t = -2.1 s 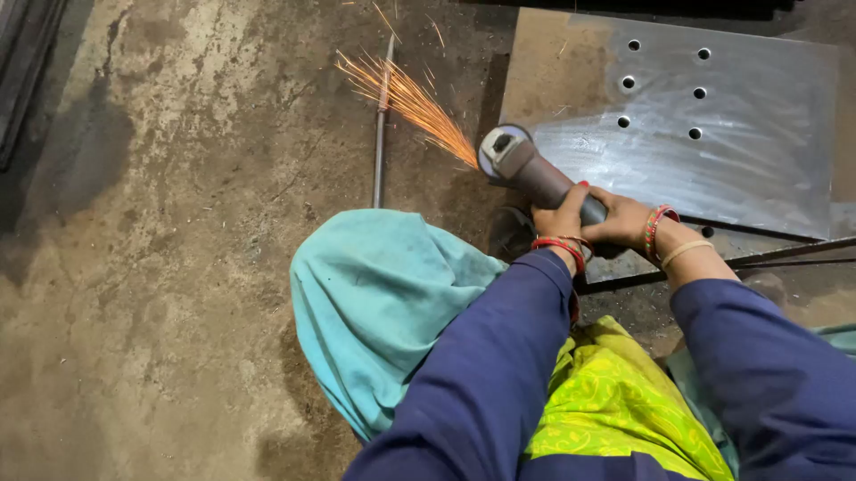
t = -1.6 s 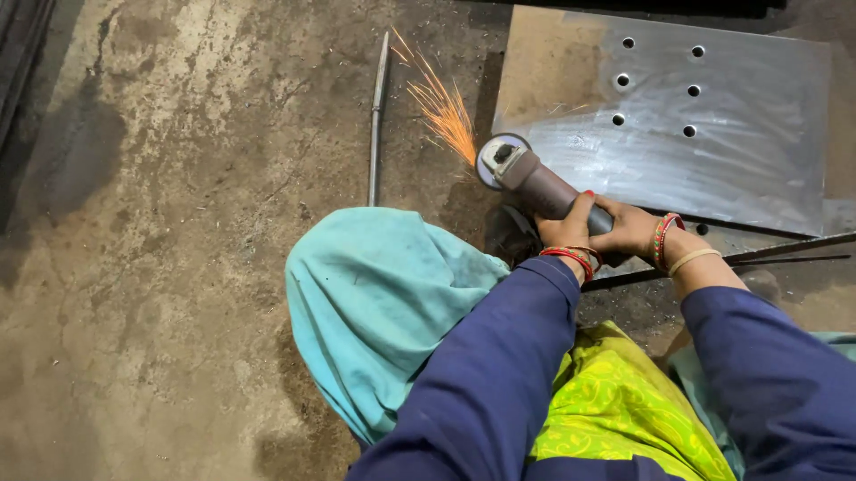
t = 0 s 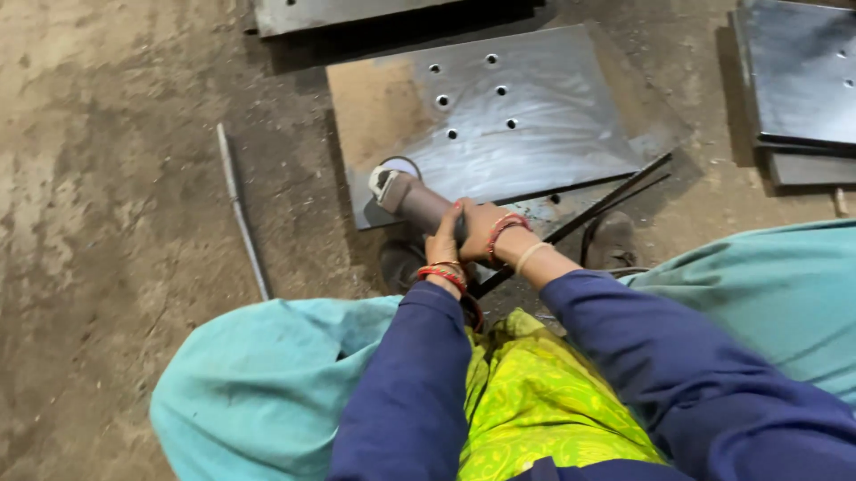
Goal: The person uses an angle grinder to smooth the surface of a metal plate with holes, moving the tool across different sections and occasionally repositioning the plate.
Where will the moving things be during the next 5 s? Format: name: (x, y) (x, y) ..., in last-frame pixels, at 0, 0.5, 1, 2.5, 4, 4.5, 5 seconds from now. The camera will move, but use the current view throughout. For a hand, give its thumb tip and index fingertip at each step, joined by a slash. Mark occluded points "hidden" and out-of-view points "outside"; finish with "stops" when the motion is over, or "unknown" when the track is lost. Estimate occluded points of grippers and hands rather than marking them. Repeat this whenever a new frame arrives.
angle grinder: (419, 203) (426, 196) (440, 189) (573, 130) (613, 109) (556, 95) (596, 103)
left hand: (454, 205)/(448, 214) (455, 200)/(463, 205) (461, 199)/(463, 206) (519, 295)/(504, 274) (534, 348)/(531, 327) (523, 367)/(521, 354) (515, 366)/(513, 354)
right hand: (458, 251)/(463, 206) (472, 236)/(475, 193) (472, 229)/(476, 188) (562, 176)/(596, 139) (598, 138)/(628, 114) (548, 136)/(581, 98) (577, 140)/(615, 120)

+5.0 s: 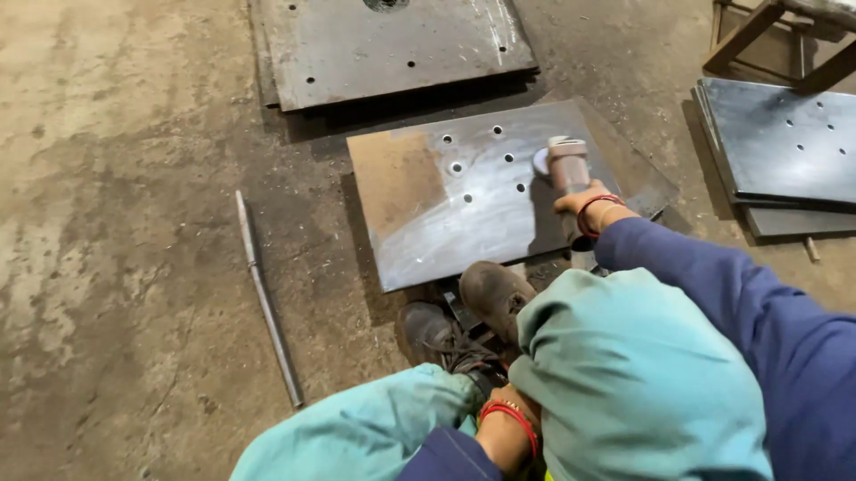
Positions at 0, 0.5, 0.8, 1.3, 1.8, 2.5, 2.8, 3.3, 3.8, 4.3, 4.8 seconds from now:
angle grinder: (570, 175) (553, 168) (480, 172) (572, 155) (510, 150) (536, 128) (537, 129) (460, 145) (527, 146) (569, 163) (485, 173)
left hand: (522, 430)/(518, 417) (515, 424)/(510, 413) (505, 415)/(500, 396) (468, 306)/(468, 290) (533, 227)/(512, 215) (527, 207)/(514, 201) (513, 184)/(504, 187) (478, 156)/(465, 166) (542, 160)/(527, 171) (583, 177)/(568, 187) (507, 188)/(493, 189)
right hand: (556, 208)/(587, 188) (540, 203)/(572, 179) (485, 214)/(501, 174) (557, 188)/(588, 170) (512, 189)/(530, 156) (527, 161)/(555, 136) (529, 162)/(556, 139) (478, 164)/(481, 146) (543, 167)/(552, 154) (581, 185)/(595, 171) (507, 191)/(509, 170)

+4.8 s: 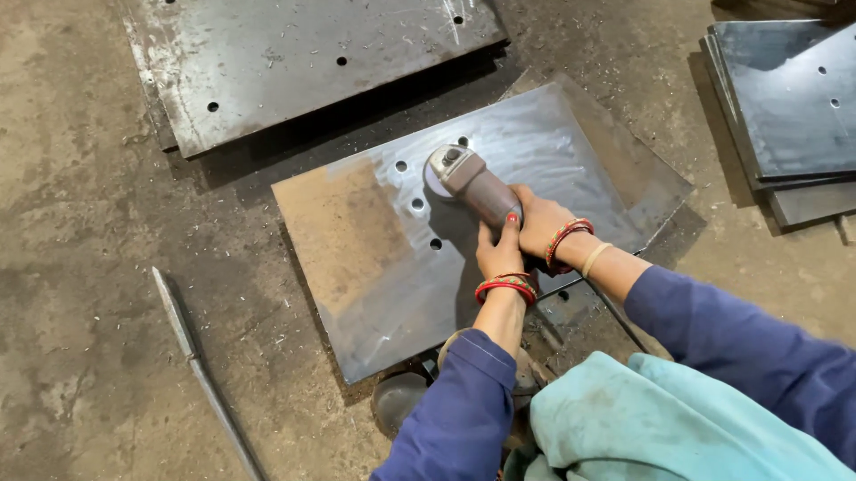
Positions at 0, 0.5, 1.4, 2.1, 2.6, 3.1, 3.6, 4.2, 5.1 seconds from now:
angle grinder: (484, 192) (610, 176) (595, 217) (612, 165) (440, 151) (344, 166) (392, 150) (352, 156) (343, 180)
left hand: (513, 215)/(495, 208) (633, 204)/(609, 207) (620, 245)/(594, 250) (634, 193)/(602, 204) (466, 170)/(457, 181) (368, 178)/(374, 191) (411, 167)/(415, 180) (375, 170)/(382, 183) (361, 187)/(372, 196)
right hand: (513, 220)/(515, 186) (628, 212)/(645, 184) (615, 249)/(630, 245) (631, 197)/(644, 196) (467, 178)/(480, 160) (375, 185)/(390, 165) (420, 173)/(437, 158) (379, 176)/(397, 155) (373, 231)/(390, 179)

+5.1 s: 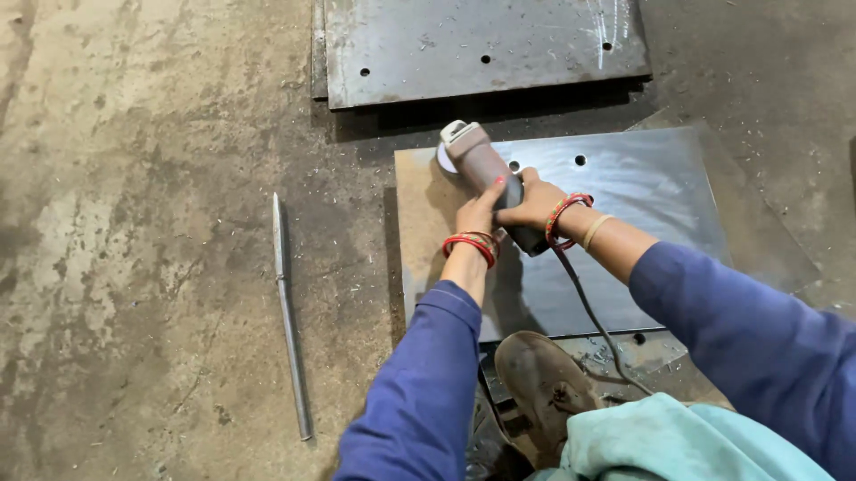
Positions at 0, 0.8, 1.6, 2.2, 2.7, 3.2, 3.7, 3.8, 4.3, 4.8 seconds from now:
angle grinder: (483, 168) (567, 158) (453, 131) (450, 131) (436, 130) (436, 126) (427, 131) (422, 131) (431, 135) (445, 137)
left hand: (498, 179)/(501, 192) (586, 168)/(585, 190) (470, 129)/(474, 143) (469, 126)/(472, 148) (456, 126)/(459, 147) (454, 122)/(456, 144) (446, 132)/(446, 145) (441, 133)/(441, 145) (448, 143)/(450, 156) (475, 142)/(466, 161)
right hand: (496, 220)/(524, 181) (581, 203)/(594, 161) (466, 166)/(465, 129) (463, 159)/(462, 131) (447, 162)/(444, 135) (447, 157)/(444, 129) (447, 164)/(443, 133) (444, 165)/(440, 131) (447, 174)/(446, 133) (469, 179)/(463, 145)

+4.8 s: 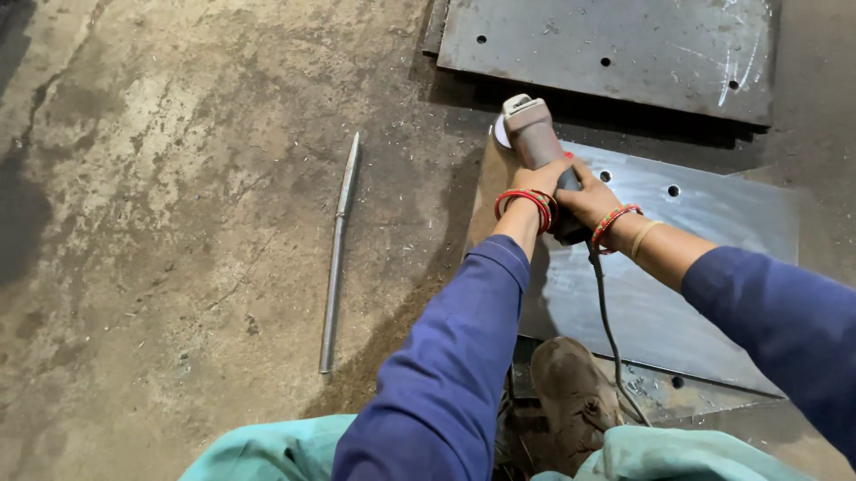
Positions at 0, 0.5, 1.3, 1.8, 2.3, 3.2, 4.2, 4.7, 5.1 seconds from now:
angle grinder: (538, 144) (538, 136) (534, 148) (536, 156) (530, 185) (519, 242) (519, 263) (524, 242) (512, 282)
left hand: (567, 158)/(548, 174) (571, 142)/(542, 166) (575, 158)/(538, 170) (575, 166)/(534, 183) (571, 191)/(533, 205) (558, 244)/(522, 244) (560, 264)/(521, 266) (567, 244)/(532, 243) (555, 279)/(515, 281)
right hand: (552, 194)/(553, 157) (556, 177)/(553, 150) (558, 200)/(557, 157) (555, 210)/(562, 161) (557, 240)/(559, 197) (553, 298)/(541, 239) (557, 319)/(547, 256) (560, 299)/(552, 236) (560, 339)/(541, 272)

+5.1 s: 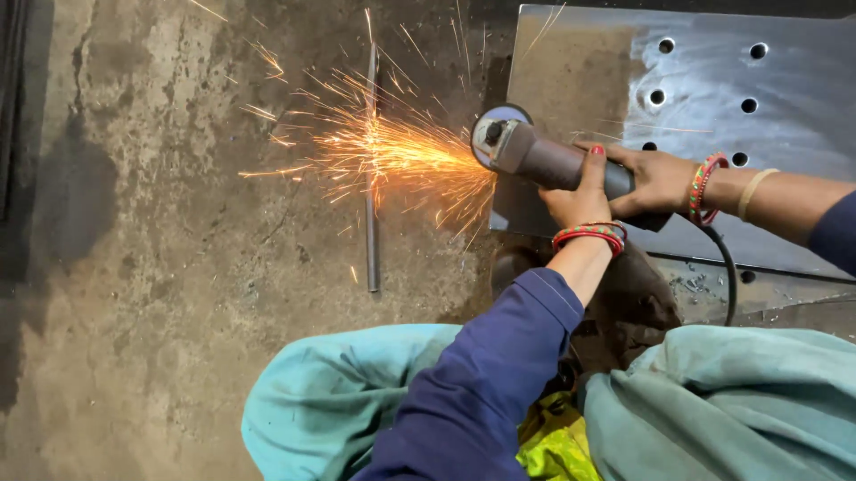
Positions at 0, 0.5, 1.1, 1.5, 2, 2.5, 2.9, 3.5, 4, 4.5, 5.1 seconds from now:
angle grinder: (550, 162) (555, 205) (532, 195) (542, 201) (593, 165) (567, 140) (569, 73) (565, 49) (566, 156) (565, 158) (562, 32)
left hand: (598, 149)/(555, 161) (604, 190)/(561, 196) (580, 180)/(578, 212) (576, 162)/(572, 195) (647, 161)/(618, 180) (614, 134)/(575, 139) (620, 73)/(586, 97) (614, 49)/(587, 65) (615, 148)/(574, 155) (613, 149)/(572, 154) (606, 32)/(580, 51)
right hand: (606, 213)/(582, 145) (617, 256)/(578, 180) (602, 246)/(562, 172) (613, 255)/(578, 180) (653, 228)/(633, 147) (614, 195)/(597, 123) (611, 135)/(602, 76) (604, 110)/(601, 49) (615, 208)/(594, 136) (613, 207)/(592, 137) (592, 95)/(591, 33)

